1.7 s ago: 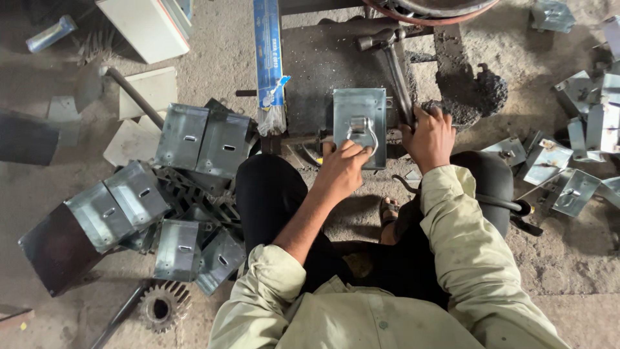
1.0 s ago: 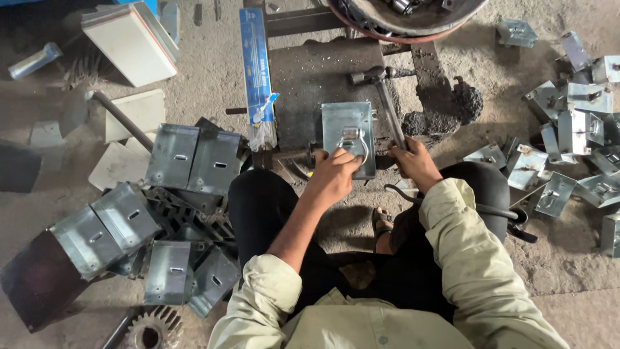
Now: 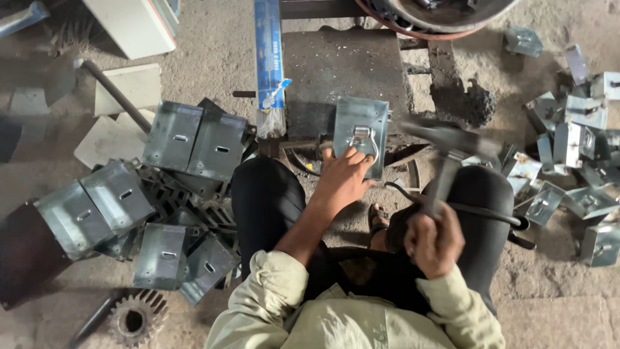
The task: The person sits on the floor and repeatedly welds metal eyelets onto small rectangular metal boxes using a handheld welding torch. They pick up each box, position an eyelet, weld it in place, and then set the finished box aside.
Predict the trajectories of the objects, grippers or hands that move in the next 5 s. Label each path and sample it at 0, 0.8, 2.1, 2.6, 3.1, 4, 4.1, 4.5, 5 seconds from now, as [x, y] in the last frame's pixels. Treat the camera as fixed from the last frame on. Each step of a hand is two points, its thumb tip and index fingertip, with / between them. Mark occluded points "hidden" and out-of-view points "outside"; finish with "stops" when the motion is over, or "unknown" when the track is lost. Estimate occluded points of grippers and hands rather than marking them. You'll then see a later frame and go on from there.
galvanized metal box with eyelet: [360, 136] [355, 134] [343, 86] [341, 87] [342, 81] [311, 76] [324, 86] [324, 105] [327, 92]
steel ball-peen hammer: [443, 176] [390, 164] [379, 139] [373, 131] [384, 131] [378, 104] [377, 96] [383, 86] [383, 86]
black welding electrode holder with cable: [520, 233] [520, 233] [520, 233] [520, 233] [520, 233] [520, 233] [520, 233] [520, 233] [527, 218]
left hand: [377, 184]/[371, 158] [366, 180]/[362, 166] [348, 44]/[340, 67] [347, 39]/[337, 63] [345, 38]/[339, 66] [277, 85]/[289, 85] [306, 108]/[308, 129] [323, 107]/[319, 93] [333, 86]/[329, 82]
right hand: [427, 217]/[420, 206] [405, 209]/[416, 193] [390, 174]/[398, 165] [395, 173]/[403, 164] [392, 178]/[402, 174] [377, 128]/[385, 114] [381, 131]/[384, 116] [545, 236]/[519, 251] [546, 226]/[527, 211]

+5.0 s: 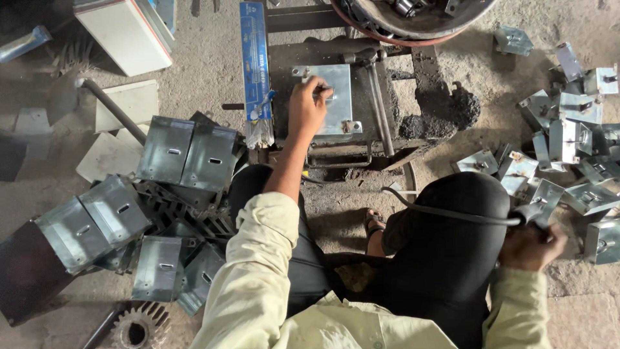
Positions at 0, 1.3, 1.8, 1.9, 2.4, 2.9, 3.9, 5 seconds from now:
black welding electrode holder with cable: [528, 221] [442, 129] [384, 139] [383, 138] [380, 139] [380, 139] [377, 136] [411, 136]
small dark welding glass: [321, 90] [313, 98] [308, 98] [309, 98] [310, 100] [309, 99] hidden [309, 98]
left hand: [328, 90]/[324, 86] [319, 91]/[319, 86] [317, 90]/[315, 84] [317, 90]/[316, 84] [319, 90]/[317, 85] [319, 89]/[317, 85] [312, 97]/[307, 89] [319, 89]/[321, 87]
right hand: [554, 224]/[534, 209] [416, 147]/[467, 131] [365, 161]/[401, 134] [363, 163]/[401, 134] [359, 163]/[395, 135] [359, 164]/[394, 135] [356, 163]/[391, 133] [393, 153]/[430, 133]

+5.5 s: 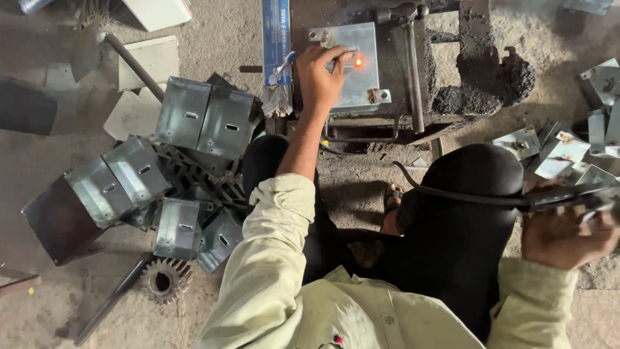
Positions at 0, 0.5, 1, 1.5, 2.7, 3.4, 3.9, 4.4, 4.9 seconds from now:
galvanized metal box with eyelet: [346, 66] [349, 64] [357, 65] [360, 83] [360, 110] [364, 110] [364, 115] stops
metal eyelet ring with clip: hidden hidden hidden [352, 108] [356, 129] [360, 130] [358, 135] stops
steel ball-peen hammer: [413, 60] [413, 60] [413, 60] [419, 70] [420, 94] [382, 168] [385, 159] [396, 142] [412, 94]
black welding electrode holder with cable: [567, 198] [566, 218] [565, 243] stops
left hand: [347, 55]/[346, 49] [384, 106]/[318, 86] [381, 111]/[326, 78] [316, 120]/[366, 113] [323, 155]/[368, 148] [327, 157]/[378, 143] [329, 163]/[377, 147] stops
right hand: [613, 217]/[583, 196] [583, 188]/[576, 187] [426, 155]/[429, 157] [413, 149]/[417, 140] [415, 139]/[417, 126] [385, 174]/[381, 155] [388, 162]/[386, 148] [401, 143]/[404, 132] [406, 74]/[411, 61]

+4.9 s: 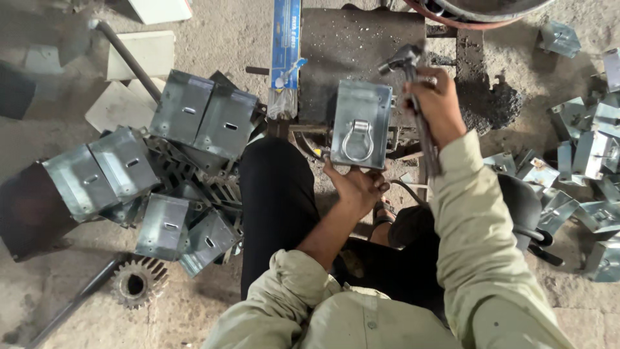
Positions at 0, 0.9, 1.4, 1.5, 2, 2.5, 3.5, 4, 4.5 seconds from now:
galvanized metal box with eyelet: [361, 124] [379, 77] [381, 74] [386, 69] stops
steel ball-peen hammer: [418, 102] [438, 84] stops
black welding electrode holder with cable: [543, 246] [543, 246] outside [616, 183] [450, 105] [461, 122] [452, 118] stops
small dark welding glass: hidden hidden [338, 99] [336, 98] [311, 82] [317, 78] [327, 73] [324, 73] [318, 77]
left hand: [325, 160]/[371, 153] [334, 106]/[332, 62] [347, 110]/[341, 80] [346, 108]/[337, 80] [321, 83]/[312, 71] [320, 81]/[312, 73] [320, 83]/[315, 74] [323, 80]/[315, 73] [323, 78]/[316, 68]
right hand: [411, 84]/[417, 72] [597, 295]/[551, 298] outside/[616, 196] outside/[613, 161] [406, 123]/[458, 95] [419, 141]/[467, 111] [415, 135]/[459, 105] [420, 132]/[459, 101] [427, 129]/[459, 97]

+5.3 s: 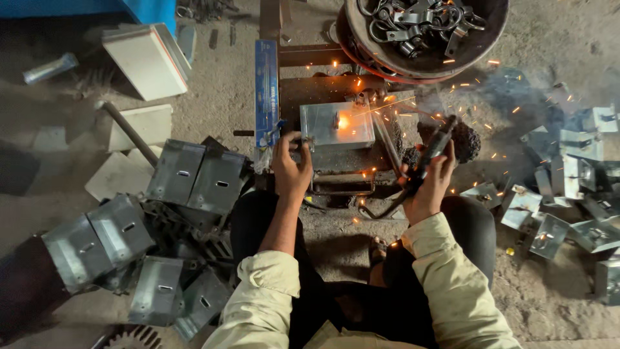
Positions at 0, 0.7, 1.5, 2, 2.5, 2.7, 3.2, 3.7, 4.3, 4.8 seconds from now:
black welding electrode holder with cable: [432, 151] [327, 170] [323, 167] [316, 167] [317, 162] [317, 164] [320, 162] [322, 173] [323, 167] [336, 176]
small dark welding glass: [298, 145] [254, 139] [251, 140] [250, 140] [256, 139] stops
left hand: [304, 145]/[297, 137] [251, 142]/[247, 136] [257, 138]/[254, 132] [252, 142]/[249, 137] stops
right hand: [434, 159]/[447, 141] [340, 189]/[328, 171] [334, 185]/[325, 171] [327, 188]/[316, 170] [329, 186]/[319, 167] [330, 186]/[320, 168] [330, 184]/[321, 165] [336, 195]/[323, 179] [337, 192]/[325, 173] [352, 190]/[345, 181]

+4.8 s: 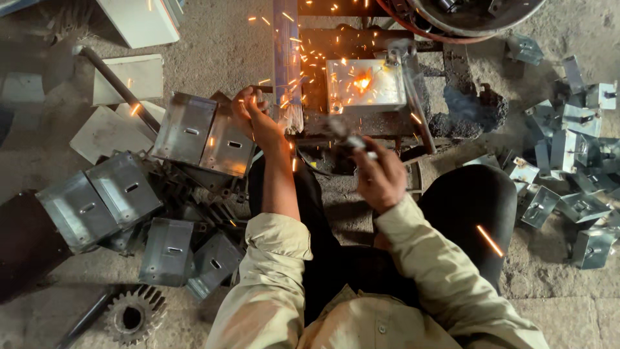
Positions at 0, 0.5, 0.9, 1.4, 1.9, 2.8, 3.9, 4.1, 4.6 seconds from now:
galvanized metal box with eyelet: [365, 85] [365, 85] [355, 99] [387, 102] hidden hidden [554, 227] stops
black welding electrode holder with cable: [351, 142] [564, 221] [530, 244] stops
galvanized slotted metal box: [167, 252] [167, 252] [167, 252] [167, 252] [167, 252] [129, 245] [366, 104] [377, 95] [377, 95]
left hand: [251, 100]/[250, 92] [317, 122]/[300, 72] [322, 130]/[312, 67] [344, 119]/[333, 111] [455, 220]/[467, 189] [147, 250]/[147, 250] [323, 100]/[335, 93] [359, 132]/[361, 119] [356, 146]/[354, 136]
right hand: [364, 158]/[360, 148] [588, 233]/[574, 218] [542, 249]/[543, 256] [360, 242]/[357, 233] [397, 246]/[396, 236] [334, 180]/[329, 165] [408, 137]/[417, 122] [379, 153]/[386, 135] [369, 167]/[372, 136]

